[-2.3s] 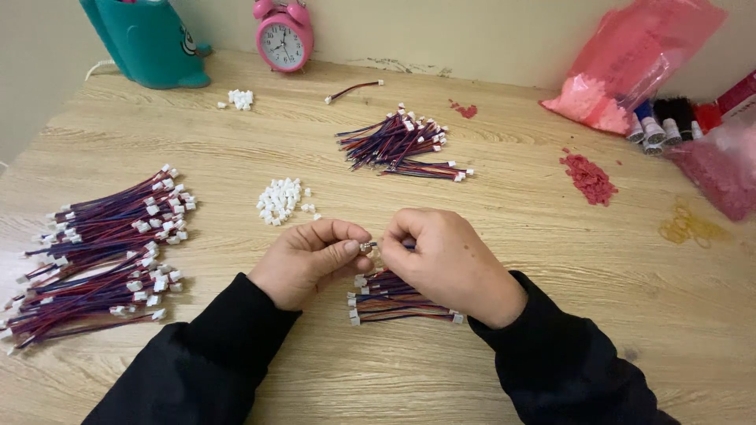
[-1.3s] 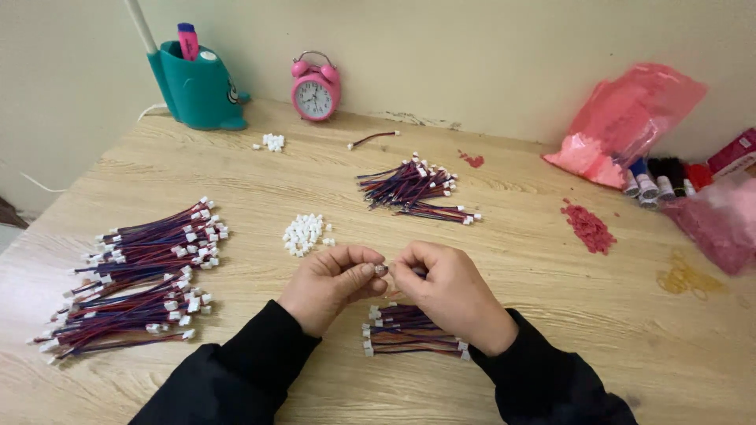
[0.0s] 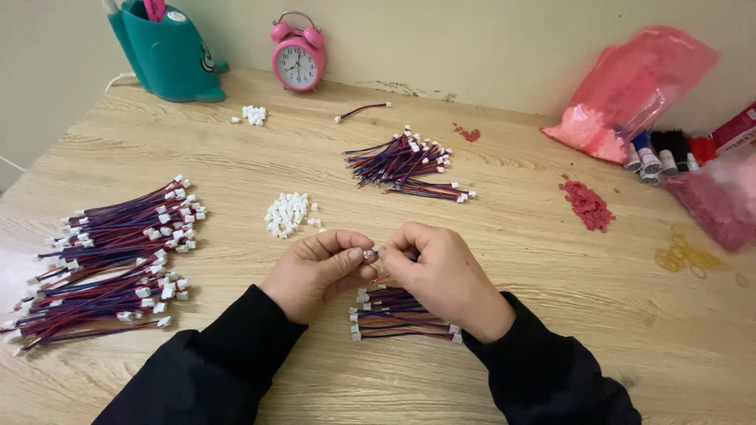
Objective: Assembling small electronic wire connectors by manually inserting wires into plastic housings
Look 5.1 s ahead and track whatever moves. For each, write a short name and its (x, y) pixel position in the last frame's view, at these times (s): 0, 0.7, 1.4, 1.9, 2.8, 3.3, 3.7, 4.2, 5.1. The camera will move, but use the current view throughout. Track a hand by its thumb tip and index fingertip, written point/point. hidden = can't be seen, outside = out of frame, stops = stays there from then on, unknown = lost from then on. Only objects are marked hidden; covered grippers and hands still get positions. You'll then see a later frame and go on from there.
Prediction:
right hand: (382, 250)/(387, 263) (383, 253)/(390, 262) (383, 252)/(388, 261) (384, 251)/(389, 262) (377, 242)/(371, 233) (372, 253)/(374, 260) (373, 256)/(380, 265) (383, 248)/(389, 259) (376, 251)/(381, 263)

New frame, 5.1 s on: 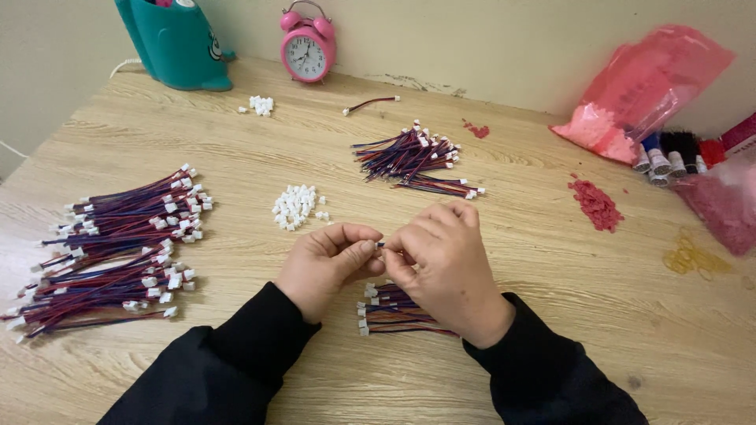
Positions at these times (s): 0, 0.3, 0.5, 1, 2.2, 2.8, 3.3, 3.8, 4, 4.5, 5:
red and blue wire lead: (384, 246) (416, 258) (416, 291) stops
red and blue wire lead: hidden hidden hidden (431, 191) (381, 239) (354, 263) (409, 225) (373, 241) (376, 238) (381, 233) (379, 240)
left hand: (372, 245)/(377, 236) (372, 251)/(377, 247) (383, 263)/(388, 258) (422, 336)/(425, 305) (385, 247)/(376, 206) (391, 252)/(392, 261) (358, 230)/(363, 232) (368, 244)/(372, 247) (362, 228)/(376, 234) (371, 234)/(372, 232) (374, 239)/(372, 239)
right hand: (387, 246)/(392, 257) (461, 190)/(463, 197) (483, 196)/(480, 192) (451, 199)/(462, 202) (414, 236)/(417, 226) (393, 269)/(392, 227) (459, 220)/(460, 208) (379, 238)/(377, 241) (387, 231)/(387, 241) (397, 228)/(393, 238) (388, 237)/(381, 238)

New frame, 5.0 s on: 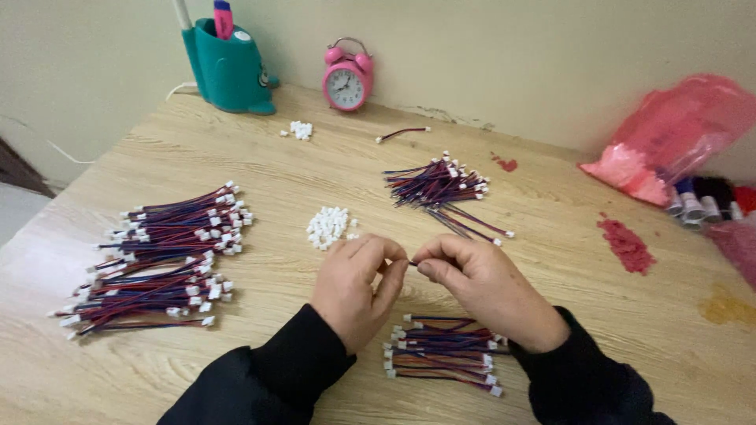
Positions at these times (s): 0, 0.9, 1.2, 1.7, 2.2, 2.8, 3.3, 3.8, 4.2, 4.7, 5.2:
red and blue wire lead: (412, 263) (431, 251) (427, 251) (414, 262) (411, 262) (412, 262) (412, 262) (414, 263) (416, 266) (414, 266) (409, 263)
left hand: (408, 262)/(406, 262) (359, 254)/(361, 244) (374, 242)/(377, 236) (396, 258)/(398, 246) (392, 258)/(388, 246) (391, 259)/(392, 247) (392, 259)/(392, 248) (392, 262)/(393, 251) (399, 265)/(397, 255) stops
right hand: (420, 260)/(413, 262) (435, 250)/(430, 256) (430, 257)/(429, 263) (419, 264)/(422, 271) (417, 265)/(420, 272) (420, 267)/(425, 274) (421, 266)/(424, 273) (422, 264)/(427, 274) (423, 267)/(433, 278) (422, 267)/(431, 280) (414, 263)/(418, 273)

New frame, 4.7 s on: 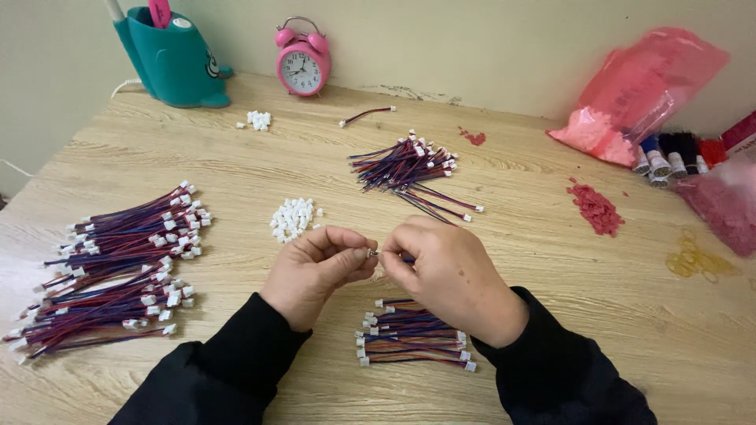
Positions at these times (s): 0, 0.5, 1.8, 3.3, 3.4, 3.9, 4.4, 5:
red and blue wire lead: (378, 251) (373, 249) (374, 246) (399, 221) (418, 207) (437, 221) (431, 214) (406, 299)
white plastic connector housing: (370, 251) (370, 249) (365, 246) (379, 222) (406, 204) (407, 216) (409, 214) hidden
left hand: (366, 251)/(365, 242) (368, 251)/(369, 238) (360, 246)/(369, 238) (358, 245)/(359, 219) (362, 246)/(359, 218) (393, 284)/(398, 263) (399, 296)/(405, 274) (389, 276)/(388, 253)
right hand: (385, 253)/(395, 264) (378, 249)/(382, 259) (378, 252)/(388, 260) (397, 228)/(399, 227) (419, 217)/(420, 212) (435, 288)/(434, 277) (419, 223)/(422, 208) (460, 223)/(467, 218)

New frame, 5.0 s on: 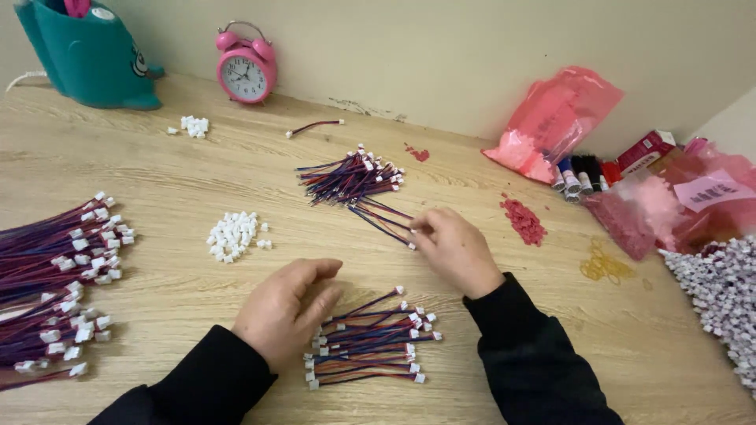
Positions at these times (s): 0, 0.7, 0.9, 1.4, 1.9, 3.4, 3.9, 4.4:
red and blue wire lead: (387, 218) (418, 231) (373, 259) (351, 276) (347, 259) (333, 263) (335, 259) (328, 260)
left hand: (339, 291)/(337, 268) (340, 292)/(345, 265) (348, 276)/(341, 237) (350, 285)/(355, 279) (320, 267)/(323, 277) (318, 258)/(326, 261) (323, 261)/(327, 259) (317, 260)/(322, 268)
right hand: (407, 236)/(414, 231) (450, 223)/(457, 218) (413, 250)/(417, 243) (358, 284)/(353, 268) (379, 251)/(382, 257) (347, 267)/(345, 280) (346, 263)/(342, 272) (338, 266)/(342, 277)

